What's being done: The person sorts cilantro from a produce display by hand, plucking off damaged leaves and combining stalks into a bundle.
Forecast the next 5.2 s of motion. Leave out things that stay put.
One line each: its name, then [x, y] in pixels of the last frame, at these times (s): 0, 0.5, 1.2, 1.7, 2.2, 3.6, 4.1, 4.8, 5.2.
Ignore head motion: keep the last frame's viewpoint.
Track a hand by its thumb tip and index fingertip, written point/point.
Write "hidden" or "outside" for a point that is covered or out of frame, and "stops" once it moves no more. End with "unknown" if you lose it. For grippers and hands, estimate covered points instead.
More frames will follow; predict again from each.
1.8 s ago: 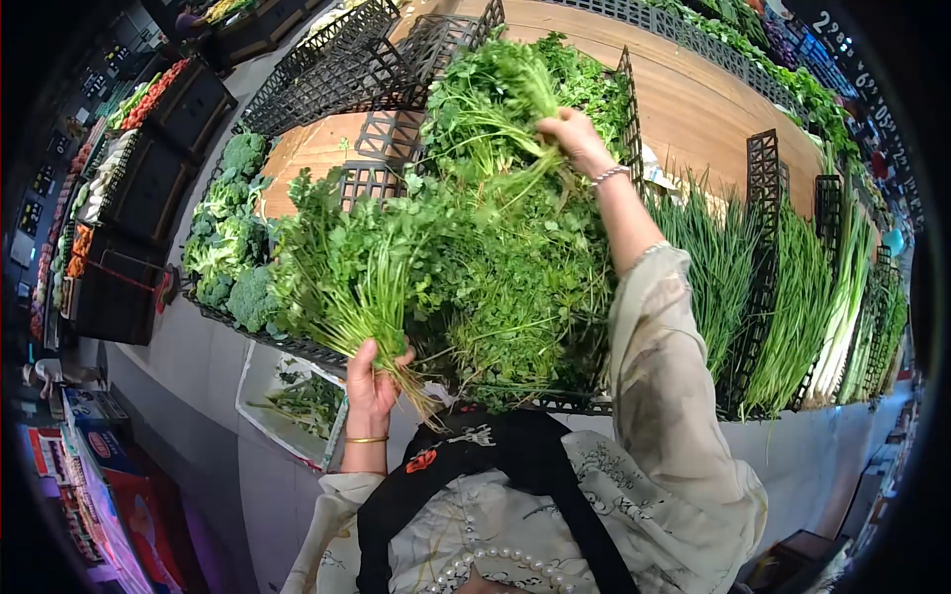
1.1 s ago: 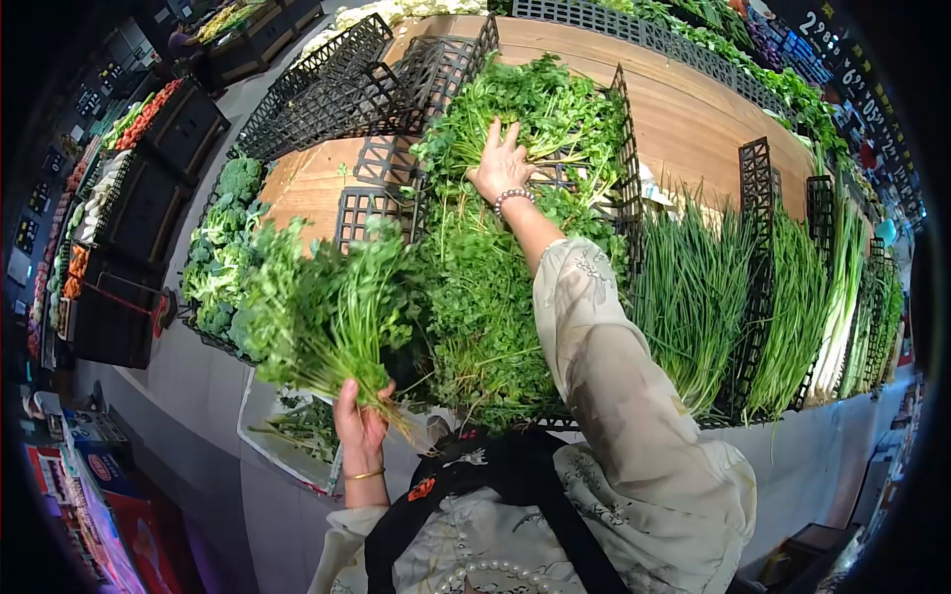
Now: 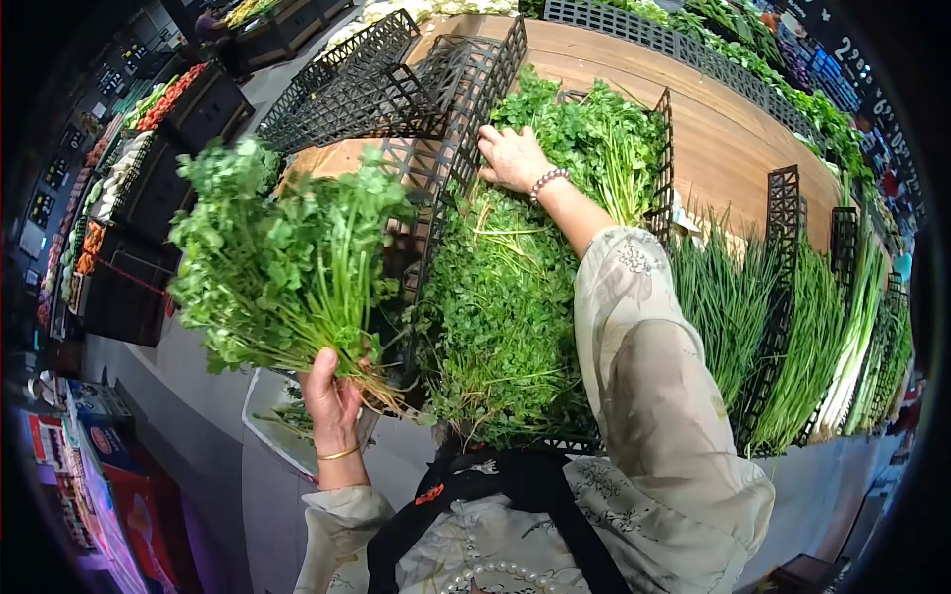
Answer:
large cilantro bunch: [297, 267] [445, 46] [518, 103] [531, 95] [540, 105] stops
small rooted cilantro bunch: hidden hidden hidden hidden hidden [581, 185] [588, 244] [529, 282] [507, 269]
plucked cilantro leaves: hidden hidden hidden hidden hidden hidden [665, 315] [625, 328] [583, 331]
left hand: [326, 347]/[329, 320] [505, 91]/[503, 80] [527, 161]/[494, 132] [548, 123]/[547, 98] [553, 133]/[543, 98] [579, 246]/[567, 219] [569, 308]/[567, 280] [511, 321]/[523, 307] [501, 322]/[503, 306]
right hand: [487, 170]/[491, 154] [588, 219]/[593, 196] [614, 213]/[605, 194] [616, 218]/[609, 198] [613, 217]/[605, 194] [642, 247]/[630, 249] [622, 312]/[626, 313] [594, 318]/[594, 329] [542, 333]/[545, 332]

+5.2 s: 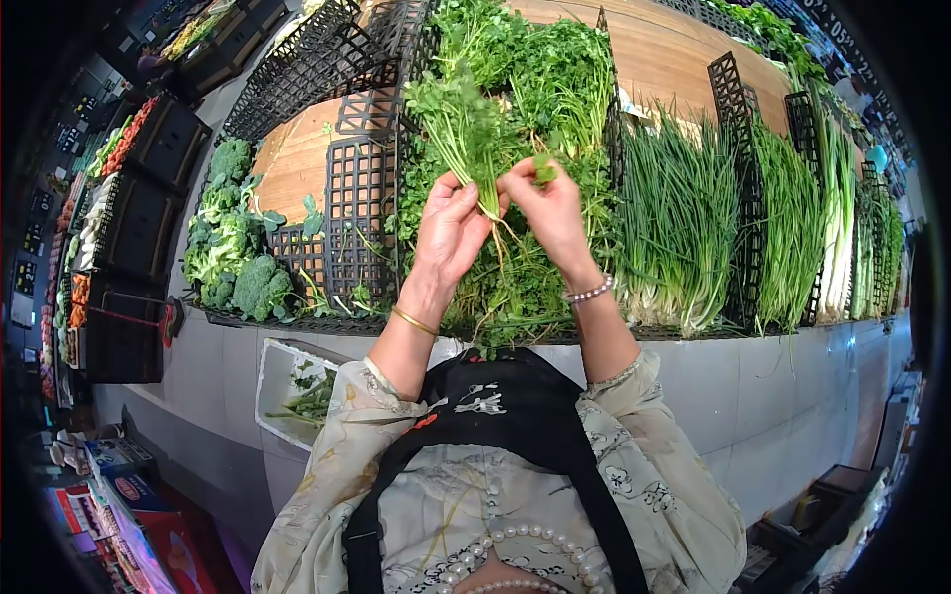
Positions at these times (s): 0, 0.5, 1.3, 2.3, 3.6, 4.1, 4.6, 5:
leafy cilantro handful: [571, 86] [571, 86] [571, 86] [571, 86] [567, 79] [568, 94] [556, 163] [557, 179]
small rooted cilantro bunch: [465, 137] [451, 143] [437, 129] [470, 27] hidden hidden hidden hidden
plucked cilantro leaves: [544, 168] [523, 168] [607, 214] [655, 192] hidden hidden [597, 213] [616, 203]
left hand: [470, 184]/[469, 171] [454, 183]/[449, 176] [420, 176]/[448, 157] [458, 77]/[459, 50] [481, 58]/[478, 25] [551, 112]/[562, 121] [539, 239]/[523, 208] [537, 252]/[522, 224]
right hand: [507, 176]/[511, 178] [495, 175]/[496, 182] [581, 215]/[579, 205] [633, 210]/[639, 212] [593, 131]/[600, 100] [591, 94]/[590, 82] [571, 210]/[572, 201] [584, 203]/[583, 208]

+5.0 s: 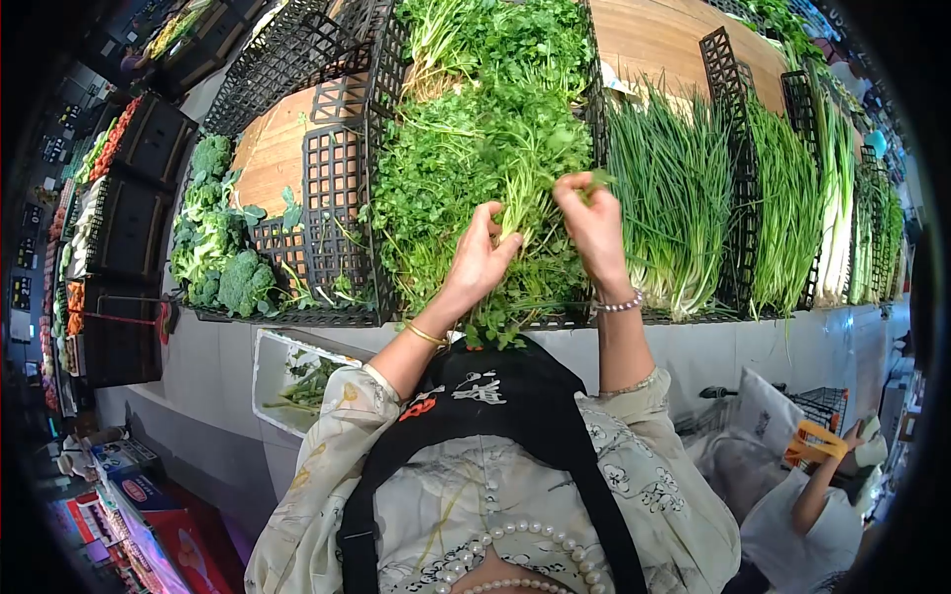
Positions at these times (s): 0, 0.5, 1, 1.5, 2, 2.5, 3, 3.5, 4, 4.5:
plucked cilantro leaves: [594, 186] [562, 266] [557, 247] [529, 210] [512, 211] [545, 217] [479, 263] [497, 230] [506, 221] [526, 204]
bundle of cilantro stalks: hidden hidden hidden hidden [474, 188] [476, 186] [457, 199] [463, 197] [424, 180] [375, 189]
left hand: [513, 237]/[498, 209] [489, 244]/[494, 238] [439, 232]/[452, 228] [463, 221]/[463, 215] [459, 210]/[458, 200] [477, 221]/[467, 205] [448, 212]/[454, 211] [452, 214]/[458, 215] [415, 202]/[429, 202] [393, 201]/[396, 199]
right hand: [560, 186]/[560, 191] [525, 272]/[525, 271] [532, 239]/[527, 254] [502, 216]/[504, 220] [498, 218]/[508, 219] [505, 226]/[504, 229] [479, 263]/[486, 263] [481, 224]/[473, 229] [475, 222]/[481, 218] [499, 209]/[501, 211]

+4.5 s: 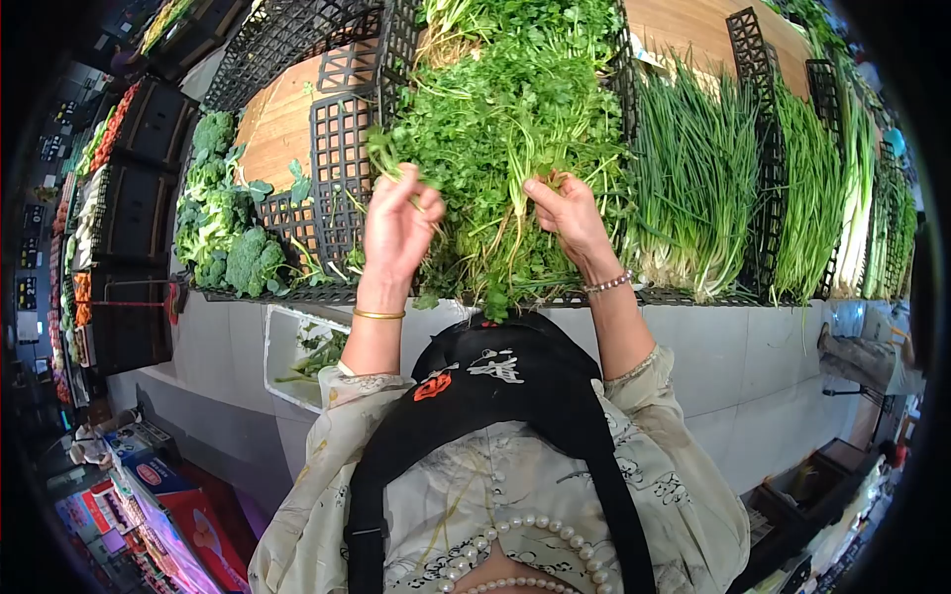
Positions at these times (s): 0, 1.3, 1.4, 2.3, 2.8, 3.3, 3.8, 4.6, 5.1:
plucked cilantro leaves: [556, 178] [600, 244] [601, 214] [581, 195] [575, 189] [551, 200] [554, 198] [554, 207] [562, 171]
bundle of cilantro stalks: [392, 160] [494, 180] [497, 184] [473, 184] [478, 186] [464, 187] [464, 186] stops
left hand: [413, 174]/[416, 171] [508, 212]/[492, 193] [514, 218]/[497, 197] [494, 223]/[475, 201] [493, 229]/[474, 203] [482, 226]/[461, 201] [486, 225]/[462, 199] [481, 219]/[459, 200] [489, 220]/[464, 198]
right hand: [527, 182]/[529, 185] [573, 247]/[572, 239] [574, 217]/[577, 218] [555, 192]/[547, 195] [549, 187]/[545, 186] [518, 203]/[521, 208] [520, 197]/[519, 192] [522, 212]/[518, 203] [527, 189]/[525, 177]

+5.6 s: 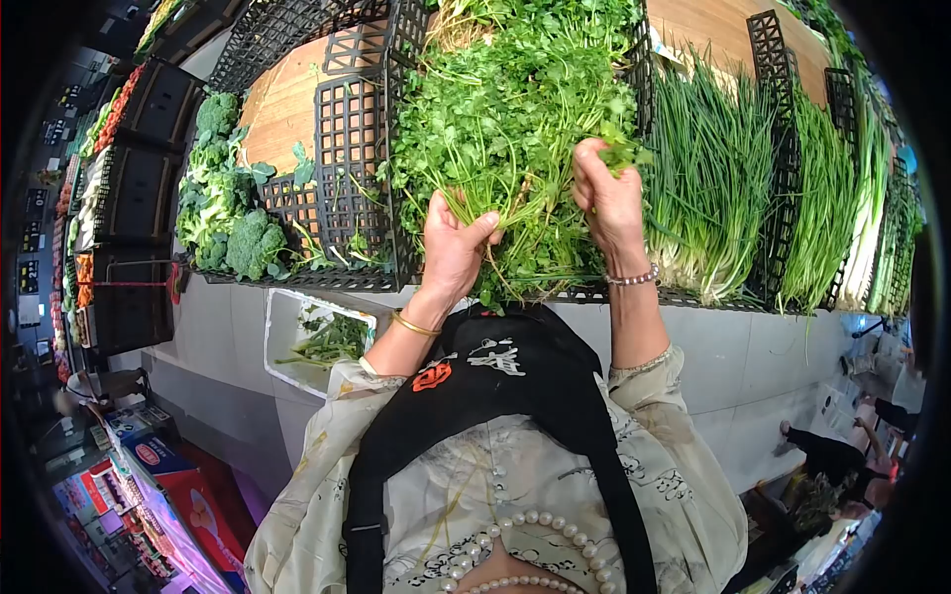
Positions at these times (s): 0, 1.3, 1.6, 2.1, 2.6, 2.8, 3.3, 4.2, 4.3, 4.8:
plucked cilantro leaves: [621, 153] [616, 148] [617, 179] [595, 188] [574, 205] [586, 216] [568, 206] [520, 178] [516, 182] [556, 189]
bundle of cilantro stalks: [475, 171] [486, 178] [477, 178] [440, 158] [493, 156] [472, 155] [466, 156] stops
rooted cilantro stalk: [553, 148] [553, 148] [553, 148] [567, 135] stops
left hand: [496, 212]/[474, 191] [496, 229]/[482, 206] [470, 218]/[472, 205] [445, 187]/[447, 164] [530, 209]/[519, 187] [495, 193]/[491, 179] [473, 191]/[488, 189] [477, 200]/[485, 189] [475, 200]/[485, 192] [473, 191]/[484, 183]
right hand: [583, 147]/[576, 152] [578, 148]/[572, 142] [589, 180]/[584, 190] [565, 196]/[564, 200] [547, 208]/[542, 215] [554, 226]/[549, 230] [540, 217]/[542, 223] [488, 189]/[495, 192] [486, 196]/[490, 195] [517, 196]/[511, 195]

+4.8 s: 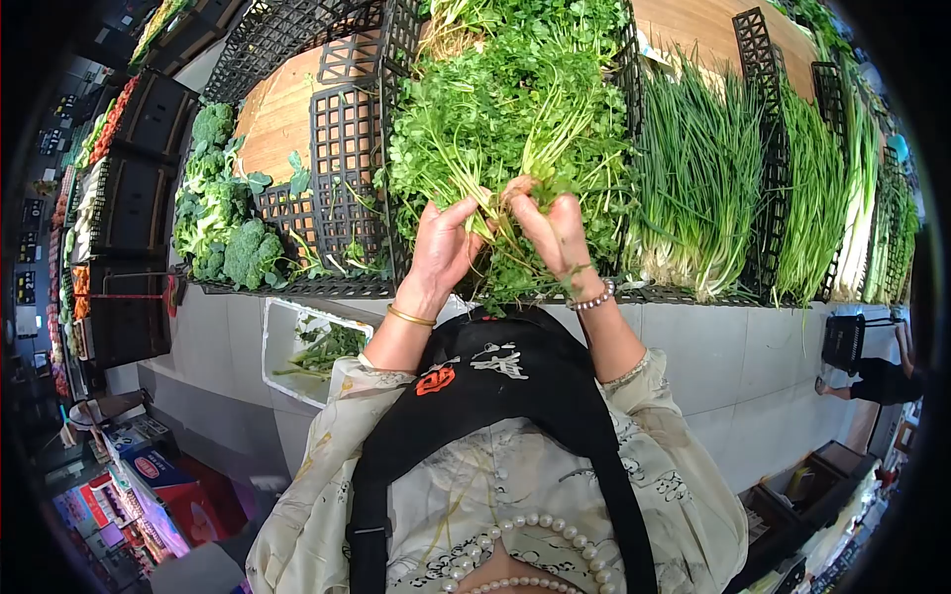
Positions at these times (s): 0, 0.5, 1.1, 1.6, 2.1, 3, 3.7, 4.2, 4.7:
plucked cilantro leaves: [550, 190] [565, 195] [533, 203] [591, 201] [687, 157] [602, 198] [586, 181] [585, 211] [535, 204]
bundle of cilantro stalks: [453, 160] [453, 163] [446, 170] [439, 181] [416, 187] [444, 180] [414, 149] [467, 163] [463, 168]
rooted cilantro stalk: [553, 134] [553, 134] [553, 134] [553, 134] [553, 134] [553, 134] [565, 126] [488, 160] [489, 165]
left hand: [468, 195]/[479, 187] [463, 194]/[474, 187] [474, 203]/[471, 187] [463, 199]/[465, 190] [440, 203]/[448, 199] [476, 218]/[480, 200] [457, 193]/[439, 161] [496, 205]/[485, 176] [486, 217]/[476, 188]
right hand: [511, 198]/[506, 198] [529, 205]/[518, 191] [497, 216]/[499, 215] [553, 198]/[554, 197] [635, 111]/[646, 105] [565, 188]/[552, 187] [552, 183]/[564, 183] [550, 200]/[546, 209] [508, 214]/[516, 211]

